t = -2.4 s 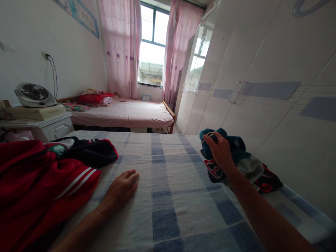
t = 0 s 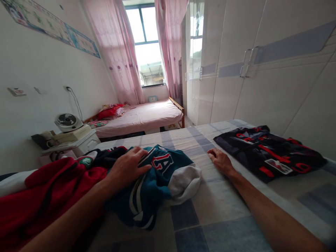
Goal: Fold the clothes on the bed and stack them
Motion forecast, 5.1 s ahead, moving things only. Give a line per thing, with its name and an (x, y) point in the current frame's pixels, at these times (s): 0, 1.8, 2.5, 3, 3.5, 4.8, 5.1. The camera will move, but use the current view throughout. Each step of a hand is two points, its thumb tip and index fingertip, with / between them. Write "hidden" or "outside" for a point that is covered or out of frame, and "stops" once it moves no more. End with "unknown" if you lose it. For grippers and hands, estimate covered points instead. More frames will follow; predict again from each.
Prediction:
teal varsity jacket with letter A: (151, 181) (61, 172) (71, 164) (54, 163) stops
black and red patterned hooded jacket: (268, 153) (268, 153) (268, 153) (268, 153) (259, 150) (170, 156) (173, 164)
left hand: (146, 159)/(146, 155) (86, 155)/(94, 149) (113, 146)/(113, 148) (156, 176)/(158, 168) (154, 177)/(157, 169) (151, 174)/(155, 171) (141, 166)/(142, 162)
right hand: (210, 153)/(207, 153) (209, 153)/(207, 153) (209, 153)/(207, 153) (218, 144)/(215, 143) (262, 141)/(270, 139) (197, 117)/(201, 119) (213, 145)/(213, 146)

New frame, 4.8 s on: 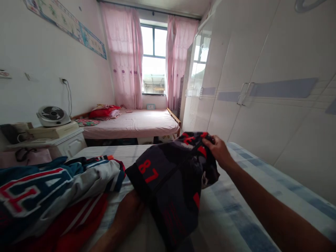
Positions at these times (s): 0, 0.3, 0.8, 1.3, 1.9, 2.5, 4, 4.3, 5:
black and red patterned hooded jacket: (174, 182) (177, 190) (179, 189) (235, 188) (196, 201) hidden hidden (51, 187) (51, 187)
left hand: (145, 198)/(149, 194) (138, 190)/(139, 183) (160, 194)/(160, 192) (155, 146)/(155, 150) (142, 148)/(141, 151) unknown
right hand: (204, 140)/(206, 142) (214, 169)/(213, 170) (213, 172)/(210, 172) unknown

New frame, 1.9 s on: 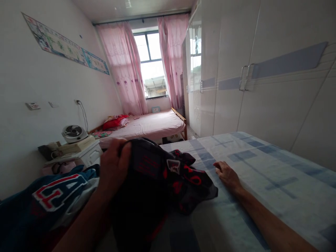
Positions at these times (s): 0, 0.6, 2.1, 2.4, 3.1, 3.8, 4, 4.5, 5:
black and red patterned hooded jacket: (155, 185) hidden hidden (76, 191) stops
right hand: (217, 169)/(213, 167) (218, 169)/(213, 167) (218, 169)/(214, 168) (218, 169)/(213, 168) (217, 169)/(213, 168) (216, 169)/(213, 167) (216, 169)/(213, 167) (200, 167)/(198, 167) (90, 165)/(91, 166)

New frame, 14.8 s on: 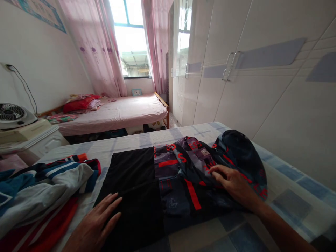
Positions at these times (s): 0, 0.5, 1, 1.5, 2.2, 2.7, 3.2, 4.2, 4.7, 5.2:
black and red patterned hooded jacket: (181, 183) (176, 180) (175, 187) (173, 186) (180, 183) (176, 186) (176, 186) (177, 185) (177, 188) (177, 189)
left hand: (119, 214)/(124, 198) (146, 196)/(150, 180) (147, 197)/(150, 180) (146, 196)/(150, 180) (166, 162)/(165, 158) (96, 203)/(93, 192) unknown
right hand: (214, 171)/(208, 173) (190, 140)/(193, 145) (187, 136)/(186, 134) (175, 208)/(162, 196) (227, 189)/(222, 186) (224, 190)/(219, 184) (224, 191)/(219, 186) (194, 144)/(197, 143) (195, 167)/(189, 167) (192, 158)/(188, 160)

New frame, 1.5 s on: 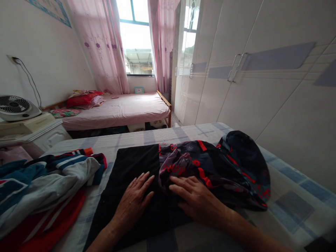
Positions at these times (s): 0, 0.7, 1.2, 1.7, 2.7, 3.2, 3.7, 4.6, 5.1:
left hand: (152, 192)/(155, 177) (172, 159)/(171, 156) (106, 195)/(102, 186) unknown
right hand: (181, 204)/(169, 191) (231, 188)/(227, 185) (229, 189)/(224, 183) (229, 190)/(224, 185) (198, 144)/(201, 143) (201, 165)/(195, 165) (197, 157)/(192, 158) (188, 133)/(186, 133) (192, 114)/(198, 107)

